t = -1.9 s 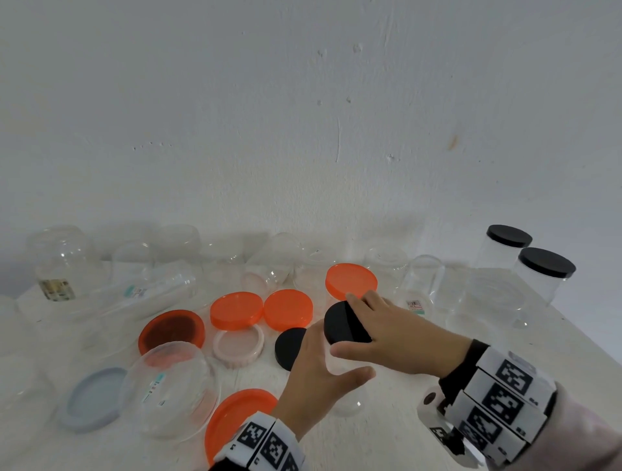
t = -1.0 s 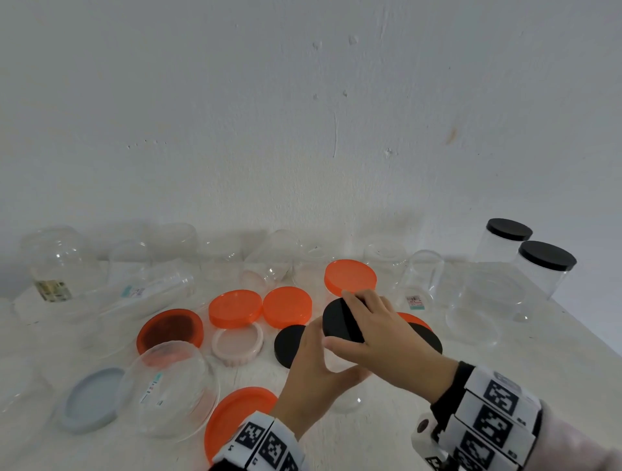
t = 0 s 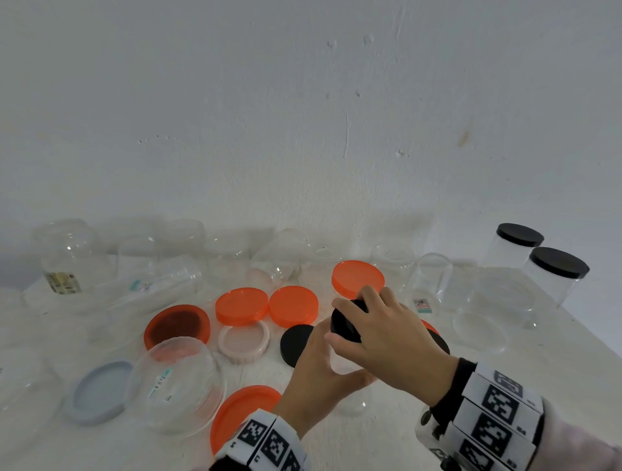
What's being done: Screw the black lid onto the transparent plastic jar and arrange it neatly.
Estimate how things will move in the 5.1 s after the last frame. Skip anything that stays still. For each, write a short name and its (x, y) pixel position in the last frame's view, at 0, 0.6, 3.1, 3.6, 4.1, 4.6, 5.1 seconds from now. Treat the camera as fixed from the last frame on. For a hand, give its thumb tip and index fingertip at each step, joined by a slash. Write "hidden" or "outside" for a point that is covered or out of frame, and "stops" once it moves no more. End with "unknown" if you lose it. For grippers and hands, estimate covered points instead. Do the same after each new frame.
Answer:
black lid: (349, 320) (350, 321) hidden hidden (494, 243) stops
tall transparent jar: (351, 379) (354, 381) hidden hidden (484, 271) stops

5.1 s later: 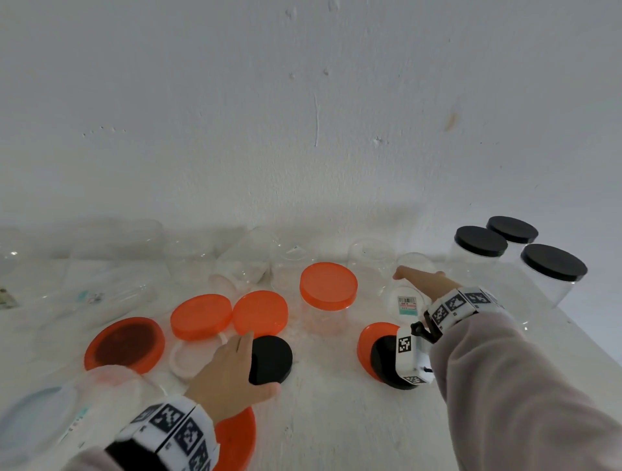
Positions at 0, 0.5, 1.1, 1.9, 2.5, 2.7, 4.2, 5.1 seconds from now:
black lid: (270, 359) (275, 370) (265, 310) (287, 315) (323, 344) (320, 346) (305, 354) (304, 351)
tall transparent jar with sticker: (411, 286) (421, 284) (345, 337) (318, 380) (313, 412) (311, 414) (298, 421) (298, 420)
left hand: (282, 381)/(254, 326) (281, 390)/(267, 333) (286, 322)/(257, 285) (297, 316)/(278, 285) (343, 371)/(320, 299) (341, 378)/(310, 291) (330, 403)/(308, 335) (334, 404)/(307, 325)
right hand: (393, 280)/(427, 283) (414, 272)/(418, 283) (340, 406)/(347, 330) (309, 438)/(332, 334) (295, 408)/(321, 326) (297, 416)/(325, 328) (302, 397)/(281, 321) (275, 382)/(303, 334)

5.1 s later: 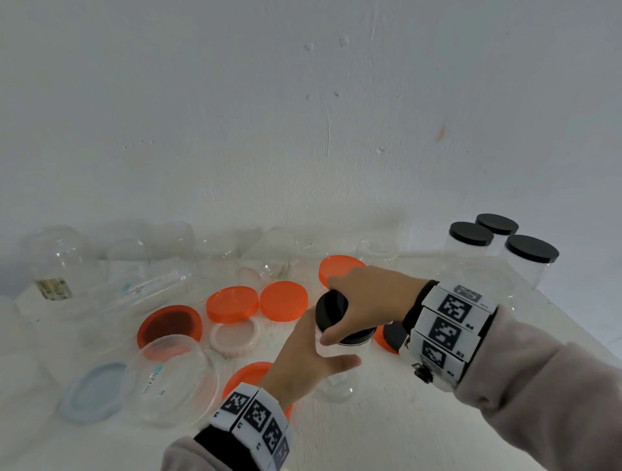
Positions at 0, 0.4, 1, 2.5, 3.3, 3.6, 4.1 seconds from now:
right hand: (317, 338)/(334, 303) (337, 348)/(327, 304) (330, 348)/(334, 308) (347, 349)/(313, 300) (344, 353)/(319, 305) (317, 334)/(348, 308) (321, 339)/(345, 308)

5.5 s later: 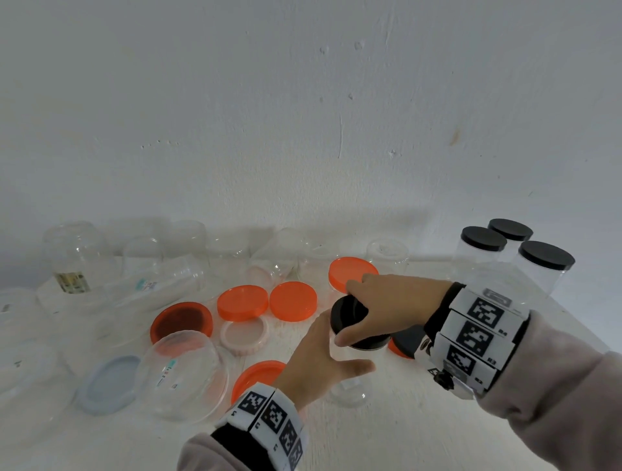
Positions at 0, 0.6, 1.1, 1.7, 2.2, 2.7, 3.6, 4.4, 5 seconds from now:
black lid: (354, 319) (354, 319) (354, 321) (354, 322) (354, 323) (353, 324) (359, 323) (414, 266) (444, 249)
tall transparent jar with sticker: (351, 369) (351, 369) (351, 370) (351, 370) (351, 371) (351, 370) (350, 370) (409, 310) (437, 281)
left hand: (375, 361)/(350, 305) (375, 361)/(350, 306) (375, 361)/(351, 307) (375, 362)/(350, 306) (375, 362)/(351, 308) (376, 361)/(349, 302) (377, 363)/(353, 305) (437, 311)/(394, 251) (457, 275)/(424, 242)
right hand: (333, 343)/(349, 305) (343, 348)/(338, 303) (353, 355)/(334, 303) (351, 352)/(333, 307) (350, 353)/(326, 304) (350, 351)/(321, 307) (347, 336)/(339, 290) (468, 290)/(496, 269) (468, 295)/(487, 272)

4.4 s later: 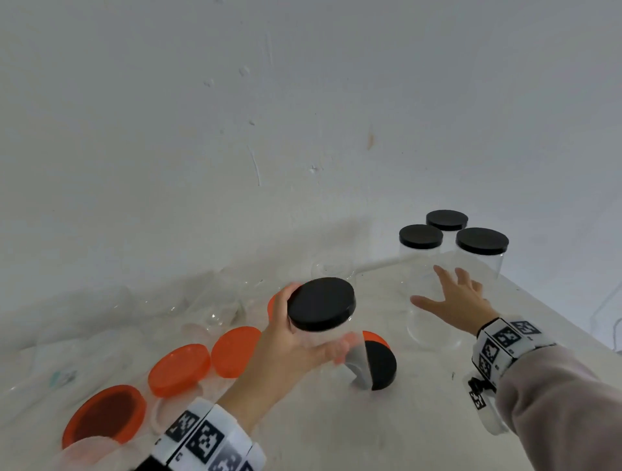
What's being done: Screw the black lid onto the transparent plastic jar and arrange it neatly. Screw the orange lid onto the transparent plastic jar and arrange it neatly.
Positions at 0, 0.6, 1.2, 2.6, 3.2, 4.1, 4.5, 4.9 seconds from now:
black lid: (322, 303) (380, 258) stops
tall transparent jar with sticker: (333, 350) (383, 293) stops
wide transparent jar: (436, 309) (436, 309) (436, 309) (436, 309) (354, 339) (309, 354) (285, 349) (298, 368)
clear round tub with teal label: hidden hidden hidden outside (70, 454) (195, 400) stops
left hand: (352, 351)/(309, 284) (399, 283)/(362, 254) (394, 314)/(360, 283) outside/(169, 403) (132, 459)/(120, 372) (228, 422)/(207, 339) (166, 462)/(152, 429) outside/(150, 421)
right hand: (411, 298)/(437, 267) (414, 303)/(430, 271) (414, 303)/(431, 272) (503, 467)/(510, 383) (351, 365)/(377, 297) (339, 359)/(326, 363) (308, 367)/(293, 379) (311, 417)/(299, 382)

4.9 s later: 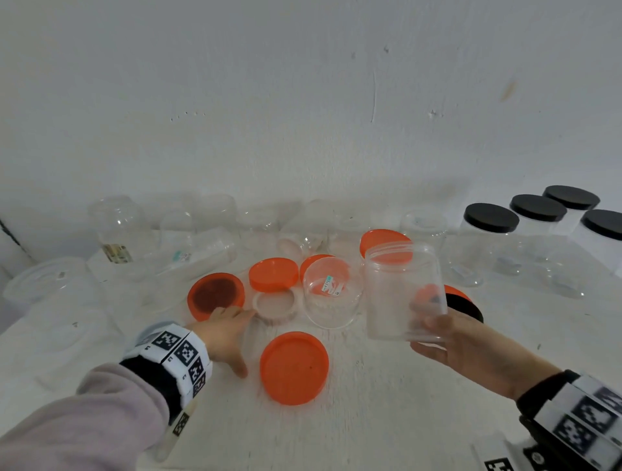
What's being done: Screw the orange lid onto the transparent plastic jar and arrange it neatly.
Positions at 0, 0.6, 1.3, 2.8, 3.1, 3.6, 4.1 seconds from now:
wide transparent jar: (405, 292) (392, 330) (386, 336) (389, 352) (389, 353) (389, 355) (386, 361)
clear plastic lid: (236, 342) (266, 303) (391, 305) (391, 319) (391, 320) (390, 321) (392, 328)
left hand: (248, 374)/(252, 306) (282, 338)/(271, 272) (415, 329)/(390, 260) (402, 361)/(377, 290) (404, 364)/(378, 288) (402, 365)/(380, 294) (401, 375)/(381, 298)
right hand: (426, 330)/(401, 305) (404, 384)/(403, 318) (389, 364)/(395, 290) (377, 354)/(374, 287) (394, 356)/(356, 291) (384, 358)/(361, 285) (374, 358)/(369, 286)

